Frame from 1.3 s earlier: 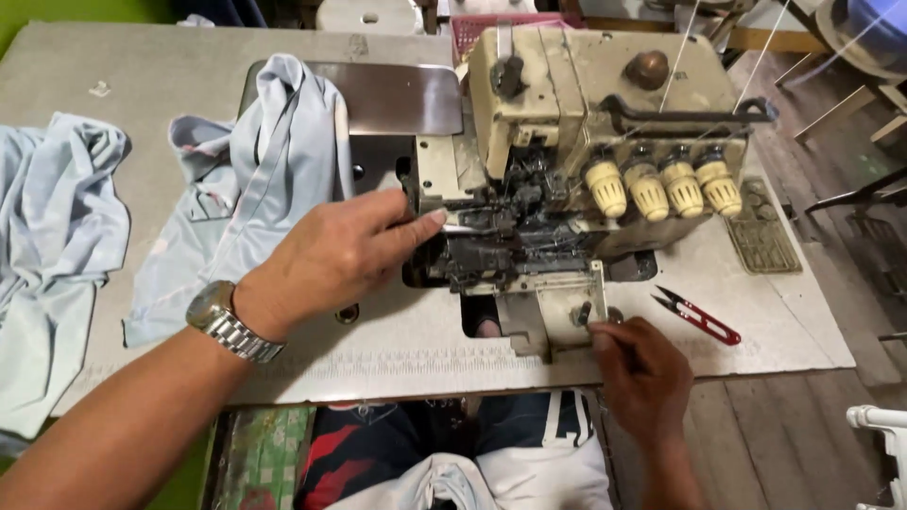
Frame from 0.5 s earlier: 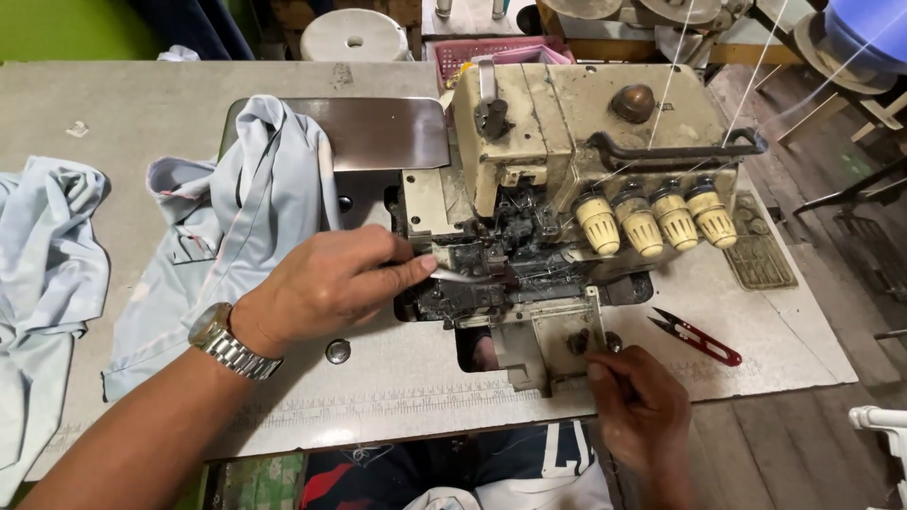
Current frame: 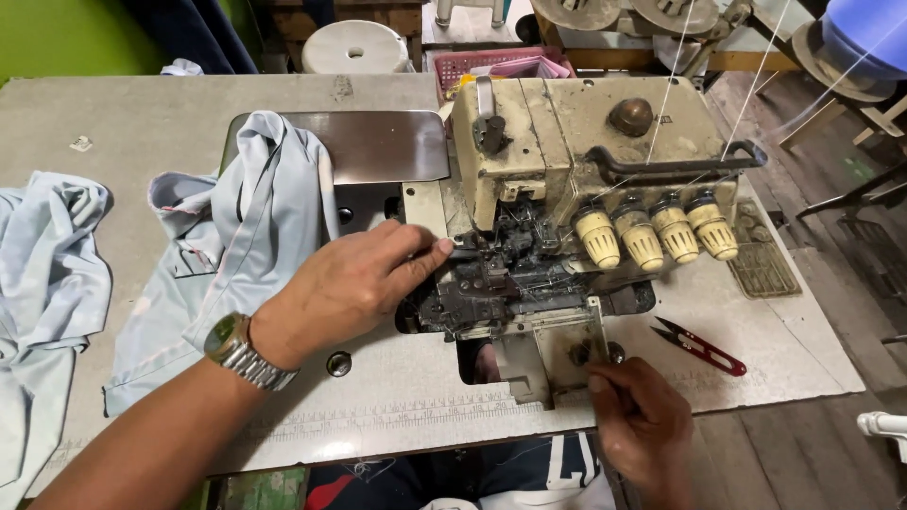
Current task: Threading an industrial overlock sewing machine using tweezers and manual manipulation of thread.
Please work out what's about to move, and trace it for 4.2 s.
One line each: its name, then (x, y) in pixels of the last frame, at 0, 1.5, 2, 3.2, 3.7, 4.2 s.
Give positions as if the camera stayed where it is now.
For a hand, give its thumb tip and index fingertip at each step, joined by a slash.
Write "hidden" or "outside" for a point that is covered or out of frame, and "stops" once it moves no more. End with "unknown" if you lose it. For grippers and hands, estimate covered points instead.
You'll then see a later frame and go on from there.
metal tweezers: (601, 344) (602, 345) (576, 502) (853, 384) hidden hidden
white sewing thread: hidden hidden hidden (810, 414) outside hidden
left hand: (409, 257)/(453, 233) (143, 32)/(118, 97) (602, 495)/(589, 484) (789, 422)/(795, 411) (834, 488)/(870, 488) (783, 456)/(862, 441)
right hand: (595, 378)/(588, 368) (607, 382)/(601, 374) (614, 469)/(570, 425) (852, 418)/(832, 431) unknown

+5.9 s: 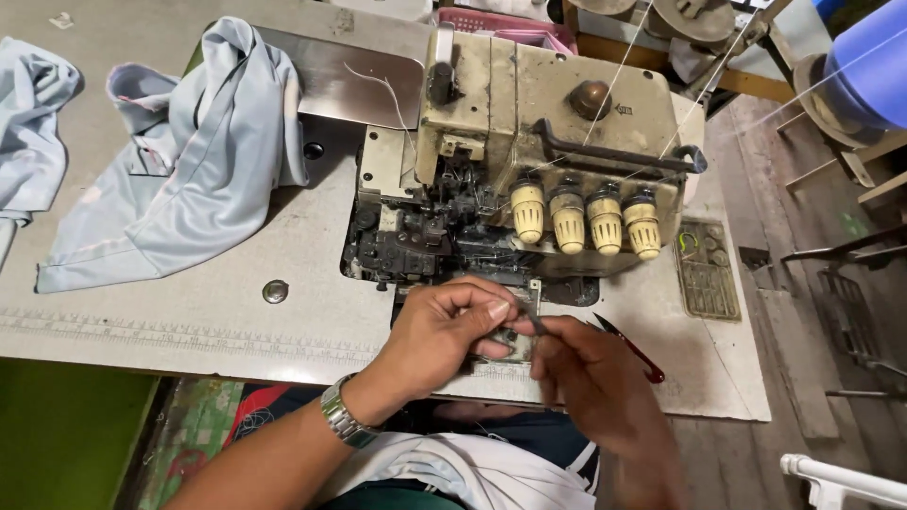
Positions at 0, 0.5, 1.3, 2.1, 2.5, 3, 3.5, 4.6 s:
metal tweezers: (539, 327) (517, 322) (486, 273) (488, 265) stops
white sewing thread: (513, 315) (492, 302) (464, 247) (464, 239) stops
left hand: (509, 311)/(519, 315) (506, 325)/(515, 332) (421, 337)/(440, 331) (426, 338)/(446, 334) stops
right hand: (544, 338)/(516, 332) (533, 342)/(512, 349) (491, 284)/(473, 297) (492, 278)/(470, 292) stops

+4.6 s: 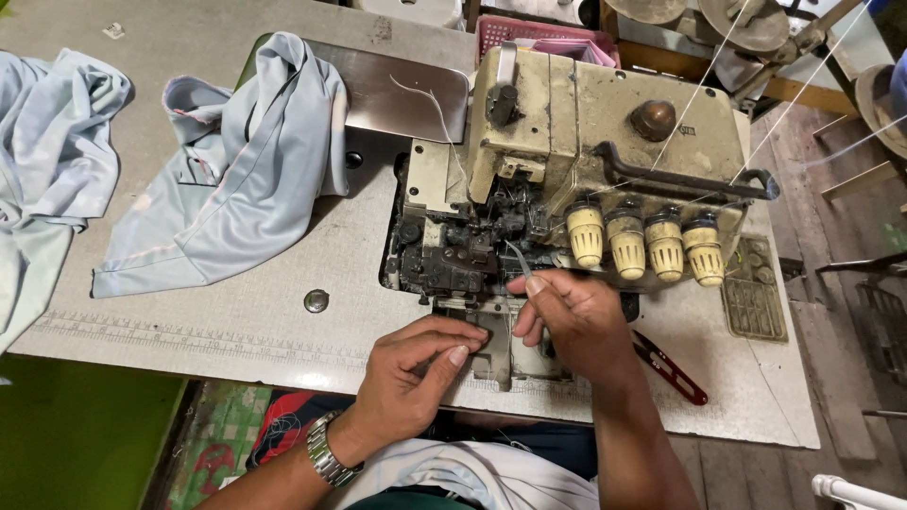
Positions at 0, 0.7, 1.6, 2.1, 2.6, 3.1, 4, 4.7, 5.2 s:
metal tweezers: (527, 271) (528, 270) (523, 274) (525, 273) (524, 276) (519, 294) stops
right hand: (531, 283)/(508, 297) (532, 284)/(507, 299) (529, 288)/(504, 301) (529, 287)/(504, 301) (527, 288)/(501, 300) (516, 295)/(488, 296) stops

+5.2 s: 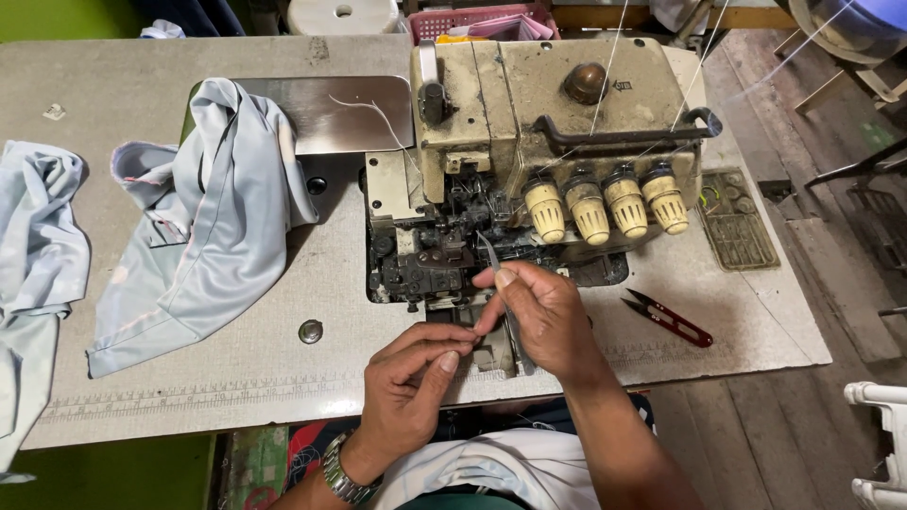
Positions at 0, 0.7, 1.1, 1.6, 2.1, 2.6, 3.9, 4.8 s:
metal tweezers: (500, 278) (500, 276) (501, 266) (506, 254) (506, 253) (520, 260) (518, 349) (572, 354)
white sewing thread: (478, 232) (479, 230) (483, 225) (486, 226) (485, 227) (505, 234) (480, 264) (519, 266)
left hand: (456, 354)/(473, 349) (456, 357)/(474, 350) (455, 356)/(473, 350) (452, 356)/(472, 350) (450, 357)/(470, 349) (450, 356)/(468, 349) (494, 293)/(507, 289) (501, 292)/(526, 286)
right hand: (497, 277)/(472, 284) (497, 275)/(472, 282) (503, 268)/(475, 281) (511, 258)/(484, 282) (512, 257)/(487, 281) (525, 261)/(503, 289) (494, 374)/(494, 365) (547, 373)/(537, 364)

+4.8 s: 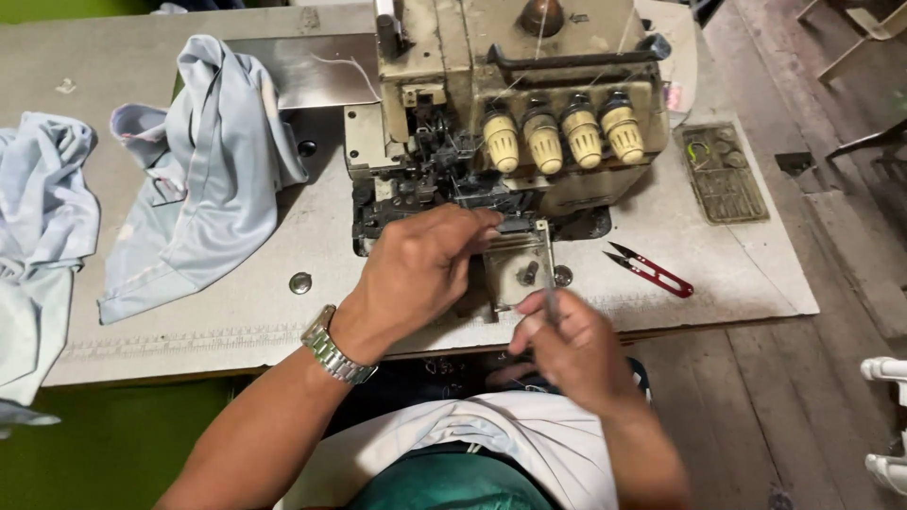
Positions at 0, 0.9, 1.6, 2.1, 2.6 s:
metal tweezers: (551, 305) (610, 221) (879, 324) (777, 230) (747, 190)
light blue garment piece: (201, 181) (201, 181) (201, 181) (158, 155) hidden
white sewing thread: (499, 220) (600, 285) (562, 224) hidden hidden
left hand: (473, 236)/(496, 229) (672, 403)/(710, 419) (335, 246)/(347, 241) (124, 153)/(109, 120) unknown
right hand: (527, 323)/(518, 315) (579, 241)/(565, 225) (827, 312)/(808, 274) (756, 227)/(746, 224) (723, 186)/(737, 202)

